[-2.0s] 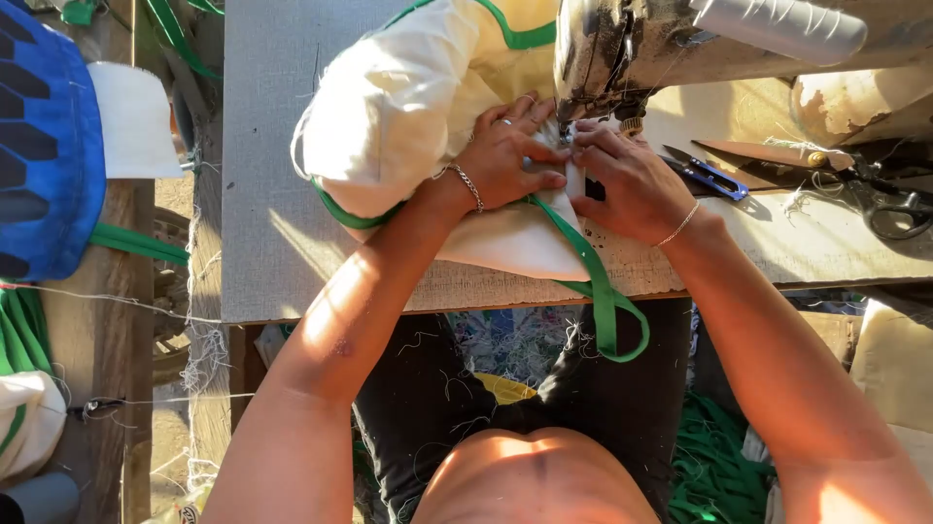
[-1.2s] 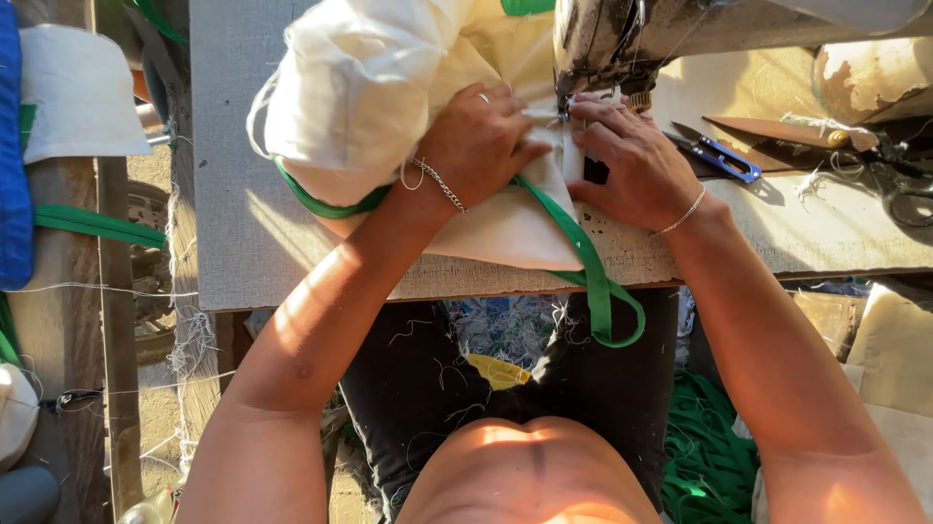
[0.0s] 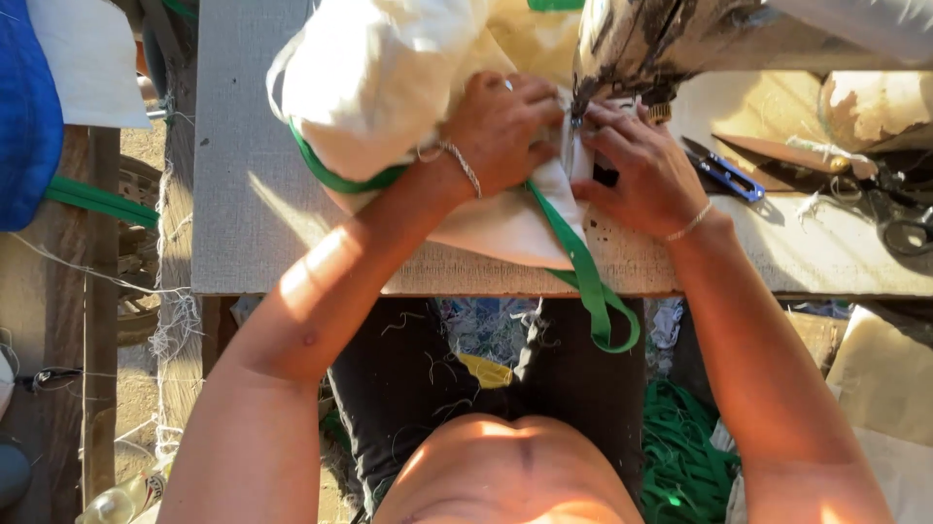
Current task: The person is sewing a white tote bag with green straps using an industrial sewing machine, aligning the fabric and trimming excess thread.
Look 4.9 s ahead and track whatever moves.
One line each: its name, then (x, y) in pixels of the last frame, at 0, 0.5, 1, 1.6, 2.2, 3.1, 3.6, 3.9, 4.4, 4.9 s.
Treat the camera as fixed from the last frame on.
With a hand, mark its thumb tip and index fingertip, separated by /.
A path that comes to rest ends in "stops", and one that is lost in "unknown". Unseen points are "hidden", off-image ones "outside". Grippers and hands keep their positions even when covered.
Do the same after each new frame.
white tote bag with green straps: (430, 109) (447, 105) (391, 273) (397, 208) (398, 220) (416, 242) (421, 233) (423, 224) (414, 236) (433, 238)
left hand: (560, 149)/(561, 122) (494, 191)/(452, 165) (480, 481)/(476, 491) (472, 237)/(491, 173) (548, 310)/(523, 270) (537, 327)/(530, 318) (528, 314)/(553, 282) (521, 295)/(543, 276) (537, 291)/(553, 245) (556, 301)/(578, 260)
right hand: (569, 188)/(580, 135) (600, 176)/(604, 136) (598, 377)/(588, 336) (509, 364)/(515, 371) (506, 367)/(502, 371) (577, 312)/(555, 291) (551, 332)/(534, 322) (549, 323)/(524, 312) (547, 326)/(528, 315) (578, 339)/(555, 322)

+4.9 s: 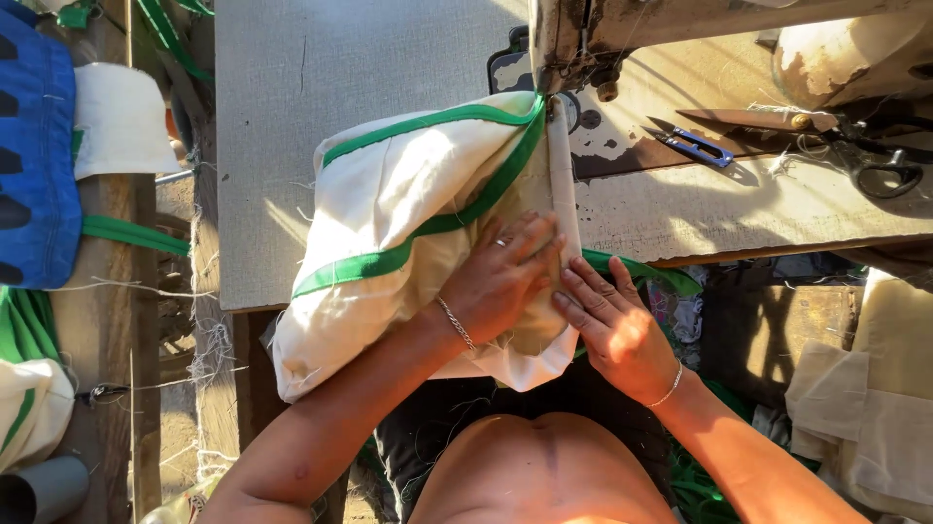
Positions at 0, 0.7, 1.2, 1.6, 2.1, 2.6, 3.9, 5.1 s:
white tote bag with green straps: (430, 233) (429, 236) (428, 233) (430, 231) (438, 231) (438, 214) (414, 144) (415, 168)
left hand: (552, 282)/(566, 239) (551, 237)/(564, 187) (546, 245)/(574, 194) (537, 256)/(550, 239) (539, 276)/(564, 243) (540, 249)/(563, 220) (524, 192)/(548, 157) (544, 230)/(557, 187)
right hand: (574, 312)/(548, 296) (570, 318)/(543, 302) (572, 325)/(543, 308) (569, 321)/(538, 308) (583, 325)/(554, 306) (591, 292)/(560, 282) (646, 125)/(624, 133) unknown

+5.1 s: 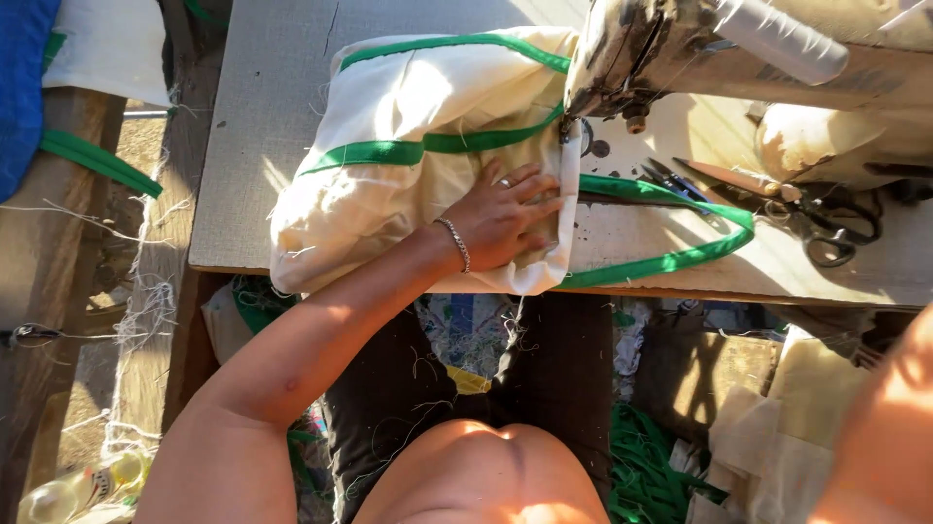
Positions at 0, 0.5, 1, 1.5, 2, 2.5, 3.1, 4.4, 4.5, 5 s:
white tote bag with green straps: (430, 157) (427, 155) (453, 149) (474, 231) (463, 210) (456, 208) (456, 203) (449, 209) (445, 214) (441, 219)
left hand: (544, 242)/(563, 204) (532, 238)/(556, 206) (431, 201)/(407, 151) (473, 495)/(453, 440) (476, 249)/(487, 193) (519, 241)/(504, 218) (558, 310)/(554, 296) (544, 345)/(518, 309) (535, 343)/(507, 316) (537, 339)/(516, 351)

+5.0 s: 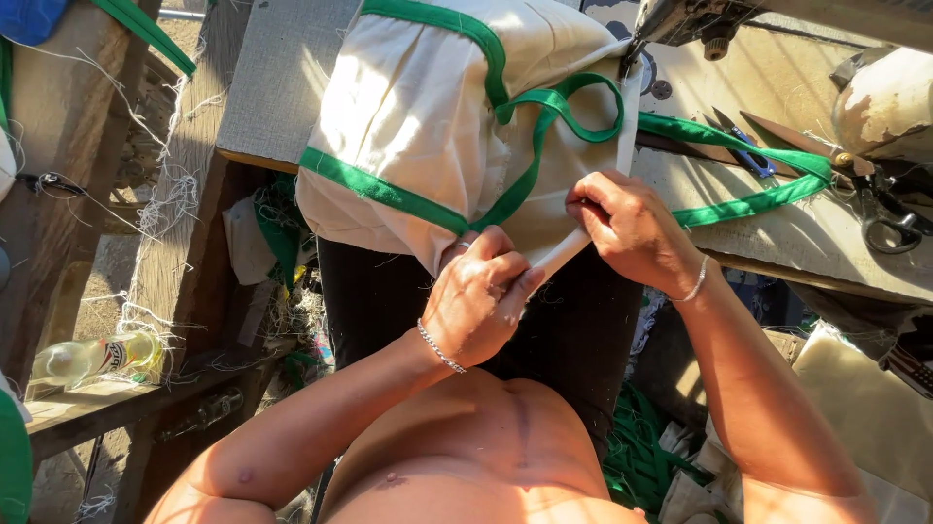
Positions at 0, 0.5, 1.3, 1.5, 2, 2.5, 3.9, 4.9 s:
white tote bag with green straps: (466, 131) (473, 132) (490, 128) (493, 125) (494, 114) (478, 130) (468, 124) hidden
left hand: (547, 272)/(522, 283) (576, 309)/(550, 319) (560, 67)/(573, 33) outside (558, 167)/(591, 151) (563, 241)/(604, 208) (581, 168)/(590, 80) (369, 372)/(399, 361)
right hand: (569, 205)/(565, 198) (557, 290)/(550, 280) (568, 300)/(557, 295) (568, 296)/(557, 296) (570, 302)/(559, 292) (570, 307)/(557, 293) (588, 182)/(616, 119) unknown

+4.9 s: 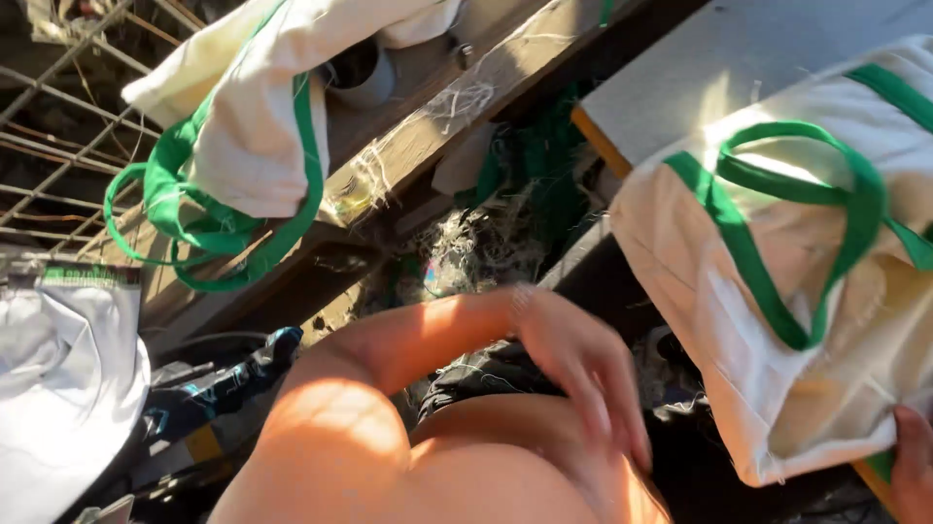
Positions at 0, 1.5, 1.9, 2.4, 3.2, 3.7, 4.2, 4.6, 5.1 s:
white tote bag with green straps: hidden (823, 247) (842, 264) (850, 244) stops
green zipper panel: hidden (505, 191) (576, 299) (767, 436) (807, 413) (836, 362) (856, 366) (822, 352) (783, 328)
left hand: (600, 420)/(620, 423) (512, 150)/(503, 142) (593, 248)/(592, 261) (785, 381)/(784, 409) (759, 432)/(800, 383) (670, 347)/(698, 287) (698, 317)/(732, 248) (699, 268)/(712, 241) outside

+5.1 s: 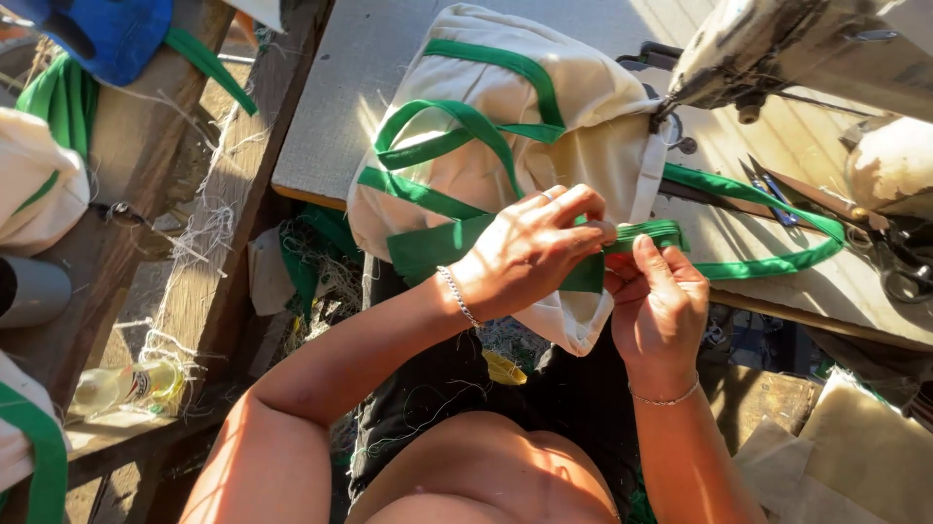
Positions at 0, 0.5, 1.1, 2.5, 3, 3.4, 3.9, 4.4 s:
green zipper panel: (488, 247) (483, 251) (565, 300) (609, 248) (606, 248) (601, 281) (672, 271) (572, 259)
left hand: (602, 237)/(610, 238) (606, 250)/(616, 224) (608, 256)/(601, 253) (494, 313)/(495, 309) (485, 292)/(486, 307) (565, 316)/(556, 316) (565, 297)/(569, 275) (605, 184)/(645, 176)
right hand: (650, 247)/(640, 258) (638, 247)/(627, 245) (629, 248)/(623, 255) (708, 199)/(731, 175) (715, 199)/(731, 172) (635, 210)/(645, 198) (842, 256)/(866, 252) (529, 401)/(548, 397)

